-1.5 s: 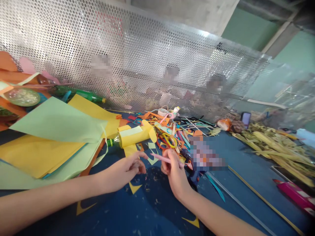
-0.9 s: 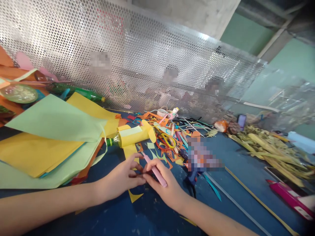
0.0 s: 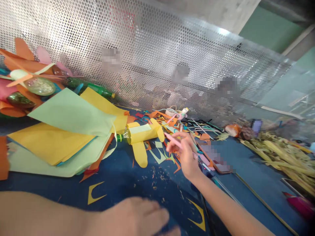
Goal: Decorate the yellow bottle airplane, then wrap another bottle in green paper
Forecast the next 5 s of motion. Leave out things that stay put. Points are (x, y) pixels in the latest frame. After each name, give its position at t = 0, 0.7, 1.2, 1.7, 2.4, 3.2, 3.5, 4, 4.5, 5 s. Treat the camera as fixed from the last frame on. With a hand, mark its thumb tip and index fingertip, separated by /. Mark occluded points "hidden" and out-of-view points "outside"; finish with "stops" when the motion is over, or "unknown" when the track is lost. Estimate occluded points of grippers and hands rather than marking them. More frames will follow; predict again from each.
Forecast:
pink marker pen: (177, 143) (154, 148) (151, 149) (154, 148) (153, 152) (152, 149) (153, 149) (157, 151) (155, 152) (151, 151)
left hand: outside/(177, 214) (148, 188)/(145, 165) stops
right hand: (178, 138)/(173, 140) (145, 142)/(151, 148) (141, 145)/(147, 149) (146, 143)/(151, 149) (144, 147)/(150, 152) (143, 145)/(148, 149) (144, 145)/(150, 150) (148, 148)/(155, 152) (145, 147)/(153, 152) (140, 147)/(147, 151)

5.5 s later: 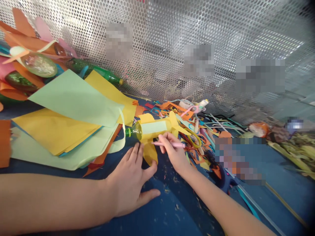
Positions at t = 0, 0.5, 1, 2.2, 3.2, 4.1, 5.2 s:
right hand: (160, 134)/(163, 145) (157, 137)/(164, 145) (158, 137)/(164, 146) (156, 139)/(161, 146) (157, 138)/(163, 146) (156, 139)/(162, 146) (164, 133)/(165, 142)

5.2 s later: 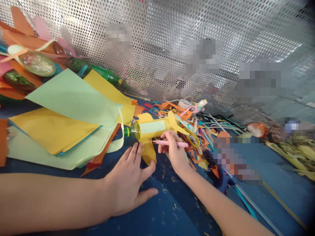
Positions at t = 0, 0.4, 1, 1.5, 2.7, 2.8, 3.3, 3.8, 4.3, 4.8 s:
pink marker pen: (170, 144) (166, 145) stops
right hand: (163, 133)/(163, 141) (155, 137)/(162, 144) (154, 138)/(161, 145) (155, 137)/(161, 145) (154, 138)/(161, 146) (154, 138)/(161, 146) (155, 139)/(162, 147) stops

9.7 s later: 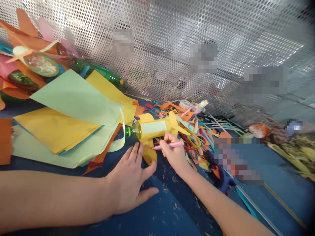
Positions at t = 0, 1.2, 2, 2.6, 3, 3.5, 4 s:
pink marker pen: (168, 146) (167, 147) (169, 146) (191, 144) (197, 133) (190, 171) (179, 226)
right hand: (160, 140)/(167, 147) (159, 141)/(166, 147) (162, 141)/(170, 148) (190, 130)/(184, 140) (187, 124)/(188, 127) unknown

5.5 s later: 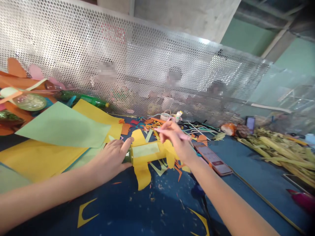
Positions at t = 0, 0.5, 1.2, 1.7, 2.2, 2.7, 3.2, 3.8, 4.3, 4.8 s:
pink marker pen: (173, 134) (168, 141) (155, 153) (154, 152) (153, 154) (156, 151) (156, 149) (167, 146) (161, 145) (158, 147)
left hand: (128, 160)/(132, 141) (127, 162)/(139, 154) (127, 170)/(139, 157) (130, 171)/(137, 160) (132, 171)/(136, 162) stops
right hand: (163, 129)/(163, 132) (156, 133)/(158, 137) (144, 148)/(149, 150) (143, 146)/(150, 152) (141, 150)/(148, 155) (145, 149)/(152, 153) (146, 144)/(153, 151) (152, 139)/(158, 143) (152, 143)/(157, 147) (147, 145)/(153, 149)

